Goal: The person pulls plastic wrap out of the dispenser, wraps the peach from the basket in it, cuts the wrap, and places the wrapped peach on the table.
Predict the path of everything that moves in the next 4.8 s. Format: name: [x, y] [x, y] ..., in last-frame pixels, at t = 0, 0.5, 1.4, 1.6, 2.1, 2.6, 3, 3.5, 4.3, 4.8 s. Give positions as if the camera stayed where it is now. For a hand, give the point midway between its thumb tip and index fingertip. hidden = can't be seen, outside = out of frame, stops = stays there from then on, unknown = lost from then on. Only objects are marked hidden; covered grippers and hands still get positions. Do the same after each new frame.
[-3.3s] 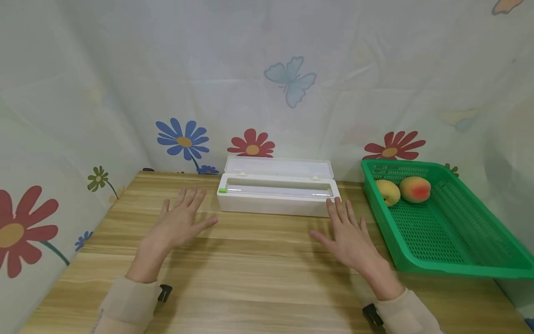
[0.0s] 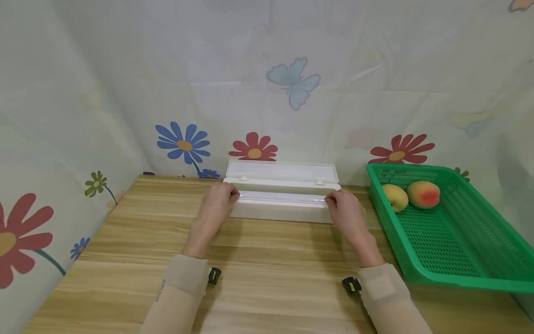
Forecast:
left hand: [243, 195] [243, 191] [243, 185] [243, 186] [244, 190] [243, 188] [243, 187] [241, 184] [240, 180] [239, 178]
right hand: [329, 199] [331, 195] [333, 189] [332, 191] [332, 192] [333, 195] [334, 191] [336, 187] [339, 184] [341, 183]

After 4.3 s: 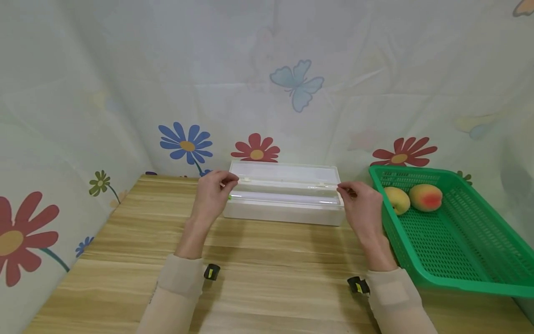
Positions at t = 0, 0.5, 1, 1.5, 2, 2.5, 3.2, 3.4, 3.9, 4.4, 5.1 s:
clear plastic wrap: [286, 191] [286, 191] [286, 191] [287, 193] [286, 197] [287, 196] [288, 199] [289, 199] [289, 200] [290, 200] [289, 206]
left hand: [243, 180] [241, 179] [240, 179] [239, 185] [236, 192] [236, 191] [235, 191] [235, 192] [234, 193] [231, 193] [228, 204]
right hand: [341, 186] [343, 185] [346, 186] [347, 190] [347, 197] [350, 195] [355, 200] [358, 200] [361, 203] [363, 205] [364, 218]

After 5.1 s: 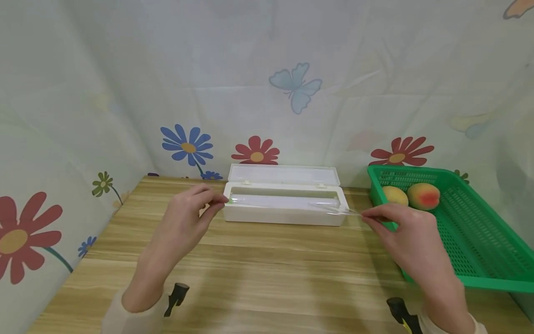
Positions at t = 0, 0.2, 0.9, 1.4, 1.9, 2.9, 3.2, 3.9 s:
clear plastic wrap: [290, 205] [290, 205] [292, 210] [292, 217] [291, 228] [287, 236] [287, 238] [286, 242]
left hand: [230, 203] [229, 205] [229, 213] [231, 225] [233, 244] [235, 271] stops
right hand: [364, 216] [365, 219] [371, 226] [372, 235] [364, 260] [353, 276] [349, 279] [350, 293]

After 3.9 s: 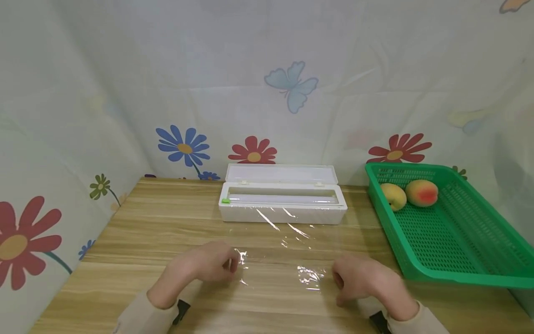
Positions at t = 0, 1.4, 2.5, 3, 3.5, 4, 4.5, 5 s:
clear plastic wrap: [285, 241] [267, 253] stops
yellow-red peach: [392, 197] [392, 197] [396, 200] [400, 198] [404, 196] [382, 180] [345, 188] [306, 218]
left hand: [236, 272] [232, 199] stops
right hand: [347, 292] [386, 172] [389, 190] unknown

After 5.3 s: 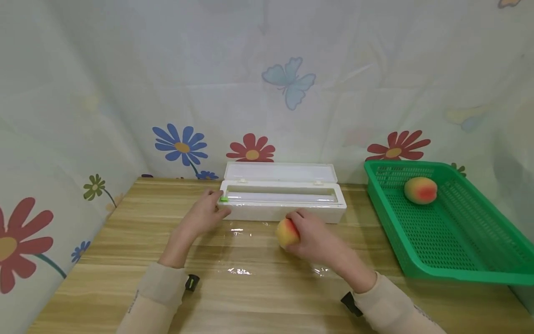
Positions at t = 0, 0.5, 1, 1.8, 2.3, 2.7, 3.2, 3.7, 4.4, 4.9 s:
clear plastic wrap: [275, 244] [275, 244] [275, 244] [303, 234] [302, 230] [301, 228] [299, 223] [297, 219] [283, 216] [277, 228]
yellow-red peach: [290, 233] [280, 244] [282, 241] [283, 242] [283, 242] [284, 241] [285, 236] [283, 232] [280, 228] [280, 233]
left hand: [233, 200] [232, 199] [241, 196] [284, 243] [286, 246] [288, 245] [285, 234] [285, 227] [285, 221] [281, 221]
right hand: [291, 231] [280, 241] [287, 238] [313, 271] [314, 265] [312, 255] [309, 243] [307, 235] [291, 231] [284, 231]

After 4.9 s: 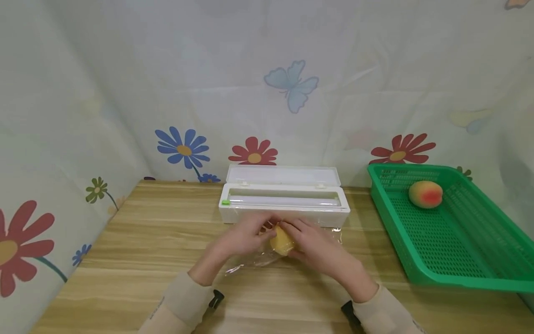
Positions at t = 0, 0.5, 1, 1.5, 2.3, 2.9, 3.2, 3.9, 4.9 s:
clear plastic wrap: [281, 236] [284, 224] [285, 224] [284, 221] [283, 218] [284, 217] [283, 216] [283, 213] [283, 206]
yellow-red peach: [283, 238] [285, 234] [286, 233] [284, 230] [283, 225] [282, 222] [282, 220] [282, 216] [281, 208]
left hand: [284, 225] [289, 233] [292, 232] [289, 230] [285, 220] [284, 214] [284, 210] [277, 206] [284, 206]
right hand: [287, 236] [289, 231] [290, 229] [290, 228] [291, 230] [290, 222] [290, 219] [290, 215] [287, 212]

